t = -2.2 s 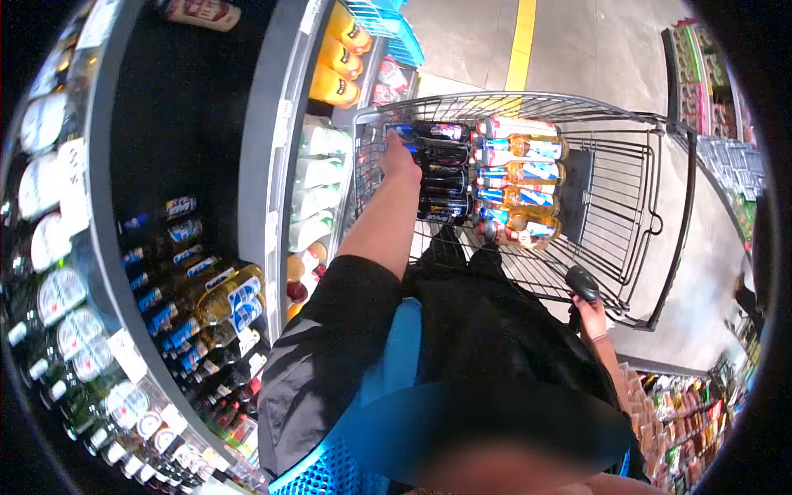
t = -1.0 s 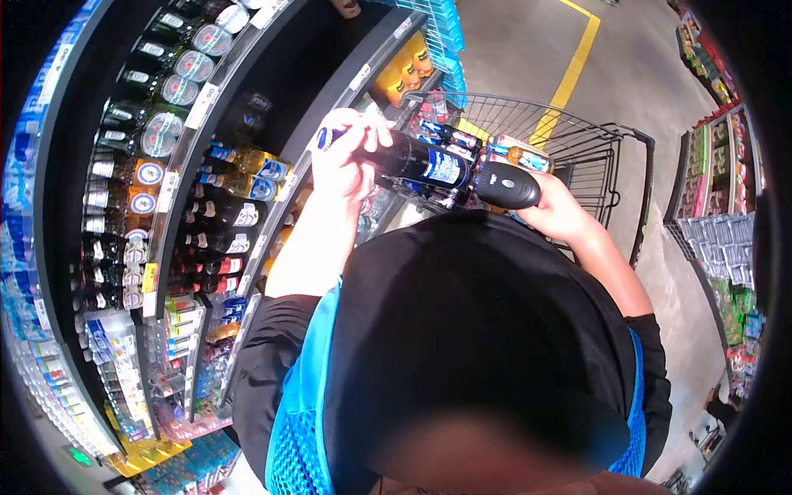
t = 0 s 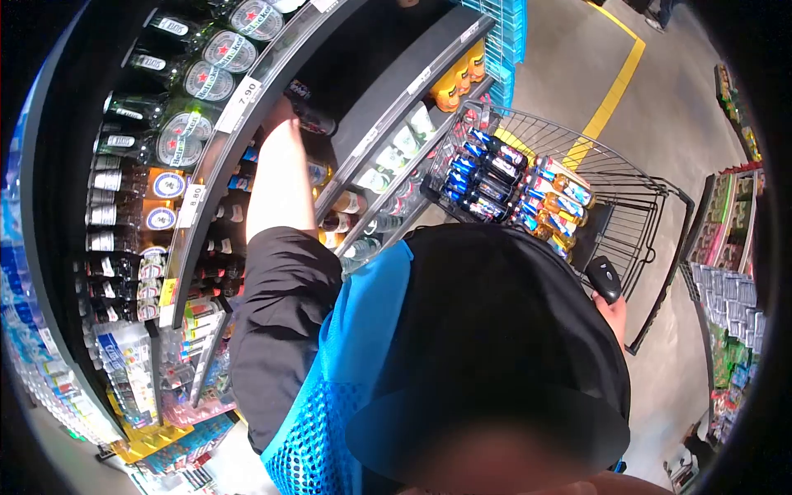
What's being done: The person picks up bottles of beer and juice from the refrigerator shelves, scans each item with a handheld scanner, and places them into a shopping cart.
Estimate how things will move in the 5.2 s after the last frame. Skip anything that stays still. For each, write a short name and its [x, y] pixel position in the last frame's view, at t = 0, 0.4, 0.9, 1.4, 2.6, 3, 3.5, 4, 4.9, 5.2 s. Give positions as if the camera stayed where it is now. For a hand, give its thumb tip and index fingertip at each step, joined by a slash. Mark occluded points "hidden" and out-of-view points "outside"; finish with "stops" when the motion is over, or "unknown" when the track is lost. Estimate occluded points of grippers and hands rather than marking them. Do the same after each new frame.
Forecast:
black handheld barcode scanner: [604, 278] [594, 273] [593, 282] [593, 290] [576, 337] [593, 311] [568, 254] [578, 256] [575, 256] [572, 252]
dark beer bottle with blue neck label: hidden hidden hidden hidden [491, 186] [492, 162] [485, 188] [392, 140] [309, 97] [306, 96]
left hand: [281, 86]/[265, 84] [277, 67]/[268, 70] [265, 55]/[261, 59] [331, 77]/[329, 74] [468, 150]/[472, 158] [486, 137]/[482, 141] [464, 145]/[464, 161] [389, 142]/[373, 118] [291, 53]/[274, 56] [286, 51]/[269, 55]
right hand: [597, 293]/[599, 288] [588, 288]/[590, 283] [585, 295]/[587, 296] [586, 303]/[588, 301] [567, 351]/[574, 341] [584, 326]/[589, 314] [568, 278]/[563, 255] [575, 278]/[572, 257] [571, 275]/[570, 262] [568, 272]/[568, 259]

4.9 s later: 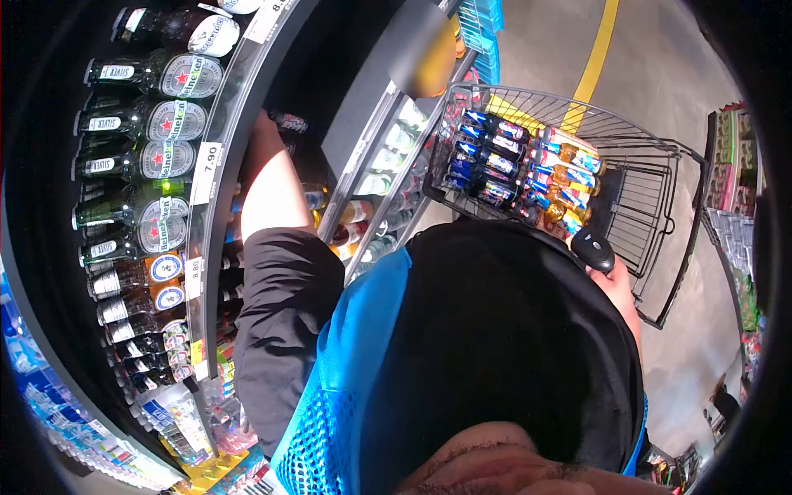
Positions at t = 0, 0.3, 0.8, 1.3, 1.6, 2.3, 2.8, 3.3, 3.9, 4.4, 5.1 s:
black handheld barcode scanner: [593, 250] [589, 246] [589, 247] [587, 249] [594, 258] [600, 296] [601, 283] [581, 251] [601, 256] [604, 267] [602, 259]
dark beer bottle with blue neck label: hidden hidden hidden hidden hidden [487, 190] [488, 175] [496, 181] [333, 199] [300, 167] [289, 161]
left hand: [251, 84]/[235, 90] [246, 83]/[230, 90] [243, 86]/[224, 93] [245, 90]/[225, 98] [412, 123]/[400, 111] [465, 161]/[471, 165] [462, 140]/[454, 149] [492, 140]/[496, 128] [303, 162]/[291, 161] [249, 135]/[232, 138] [254, 157]/[237, 138]
right hand: [590, 271]/[588, 256] [587, 267]/[585, 253] [585, 267]/[585, 251] [584, 268]/[583, 251] [590, 278]/[590, 260] [596, 311]/[598, 298] [597, 302]/[598, 289] [583, 275]/[576, 256] [597, 278]/[595, 258] [599, 284]/[598, 269] [598, 276]/[597, 262]

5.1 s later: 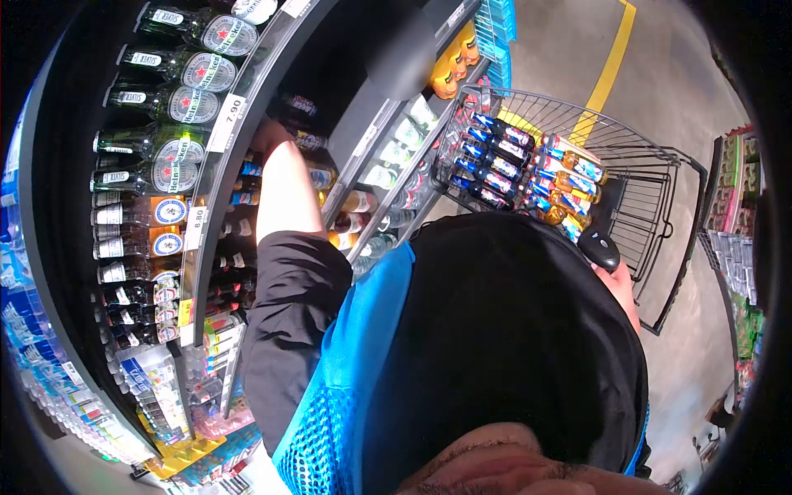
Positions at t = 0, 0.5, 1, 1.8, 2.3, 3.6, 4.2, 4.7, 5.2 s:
black handheld barcode scanner: [599, 249] [601, 253] [593, 283] [589, 293] [604, 242] [603, 239] [593, 237] stops
dark beer bottle with blue neck label: hidden hidden hidden [500, 136] [494, 140] [322, 117] [320, 112] stops
left hand: [269, 133]/[256, 114] [369, 114]/[327, 107] [471, 138]/[471, 138] [483, 104]/[477, 111] [462, 71]/[468, 60] [304, 87]/[289, 87] [284, 80]/[276, 86] [276, 107]/[270, 82] [280, 90]/[256, 86]
right hand: [595, 265]/[594, 252] [596, 270]/[595, 258] [585, 296]/[587, 291] [581, 306]/[587, 298] [599, 267]/[596, 244] [599, 261]/[596, 246] [588, 257]/[586, 242] stops

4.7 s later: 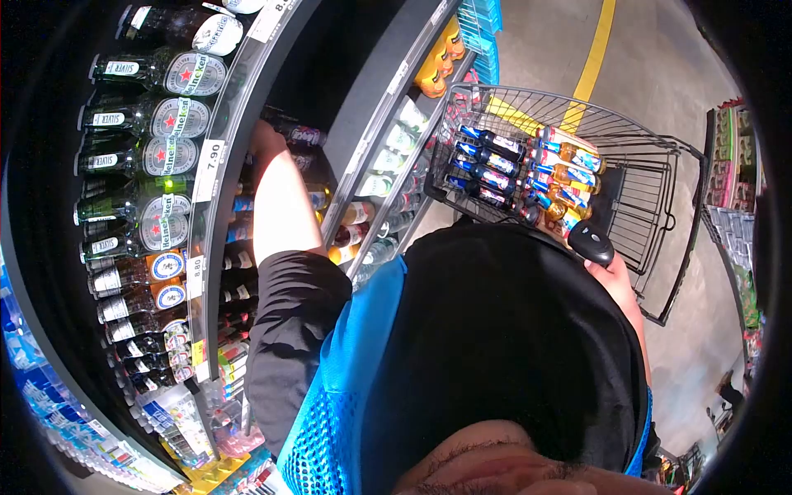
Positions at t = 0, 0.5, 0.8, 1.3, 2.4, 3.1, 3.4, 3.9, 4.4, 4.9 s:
black handheld barcode scanner: [590, 243] [593, 246] [595, 250] [597, 261] [597, 255] [569, 234] [585, 238] stops
dark beer bottle with blue neck label: hidden hidden [488, 177] [488, 177] [496, 166] [461, 227] [342, 191] [312, 169] [307, 173] [300, 172]
left hand: [259, 132]/[250, 106] [261, 114]/[235, 113] [432, 150]/[403, 121] [469, 169]/[470, 169] [472, 179]/[472, 176] [411, 239]/[410, 227] [320, 234]/[307, 209] [291, 187]/[279, 168] [289, 174]/[274, 163] [281, 173]/[271, 161]
right hand: [588, 264]/[585, 248] [589, 265]/[587, 251] [591, 268]/[590, 261] [590, 270]/[590, 268] [591, 269]/[590, 262] [579, 257]/[569, 244] [590, 259]/[583, 248] stops

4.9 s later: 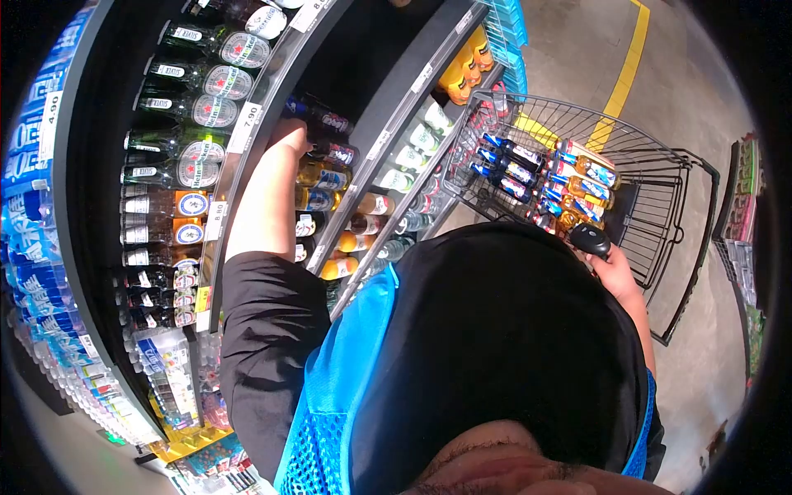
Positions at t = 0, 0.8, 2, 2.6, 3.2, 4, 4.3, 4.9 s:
black handheld barcode scanner: [590, 240] [619, 280] [621, 287] [623, 262] [585, 247] [600, 240] [595, 236] [595, 232]
dark beer bottle with blue neck label: [502, 182] [502, 182] [507, 178] [525, 169] [517, 225] [343, 115] [340, 122] [340, 125]
left hand: [308, 148]/[300, 137] [454, 181]/[458, 165] [489, 159]/[490, 168] [511, 149]/[510, 150] [479, 194]/[479, 202] [329, 96]/[320, 99] [319, 100]/[317, 105] [315, 99]/[302, 104]
right hand: [588, 257]/[587, 247] [616, 291]/[613, 291] [612, 292]/[613, 291] [617, 279]/[615, 271] [591, 272]/[584, 243] [597, 258]/[596, 246] [592, 256]/[592, 244] [592, 251]/[592, 240]

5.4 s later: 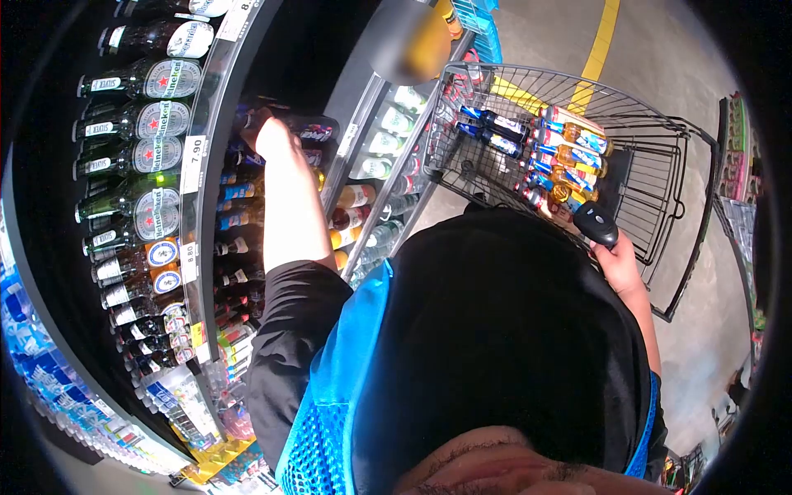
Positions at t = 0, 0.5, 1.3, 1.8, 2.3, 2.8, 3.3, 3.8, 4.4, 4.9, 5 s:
black handheld barcode scanner: [595, 224] [610, 242] [615, 252] [620, 248] [619, 245] [619, 245] [621, 218] [540, 167] [608, 213] [608, 228] [606, 228]
dark beer bottle with blue neck label: [493, 140] [493, 140] [493, 140] [495, 139] [490, 144] [481, 121] [340, 90] [415, 211] [314, 85] [304, 76] [299, 78]
left hand: [252, 121]/[252, 114] [282, 116]/[261, 131] [467, 135]/[461, 131] [472, 119]/[478, 127] [468, 128]/[467, 141] [454, 107]/[452, 109] [336, 105]/[317, 79] [373, 238]/[358, 184] [311, 78]/[294, 68] [282, 55]/[253, 76] [275, 58]/[246, 76]
right hand: [593, 246]/[593, 231] [605, 260]/[606, 247] [608, 260]/[607, 260] [613, 252]/[609, 254] [613, 250]/[608, 252] [614, 250]/[609, 252] [618, 230]/[611, 228] [554, 197]/[542, 173] [604, 235]/[602, 223] [601, 247]/[602, 239] [600, 247]/[601, 239]

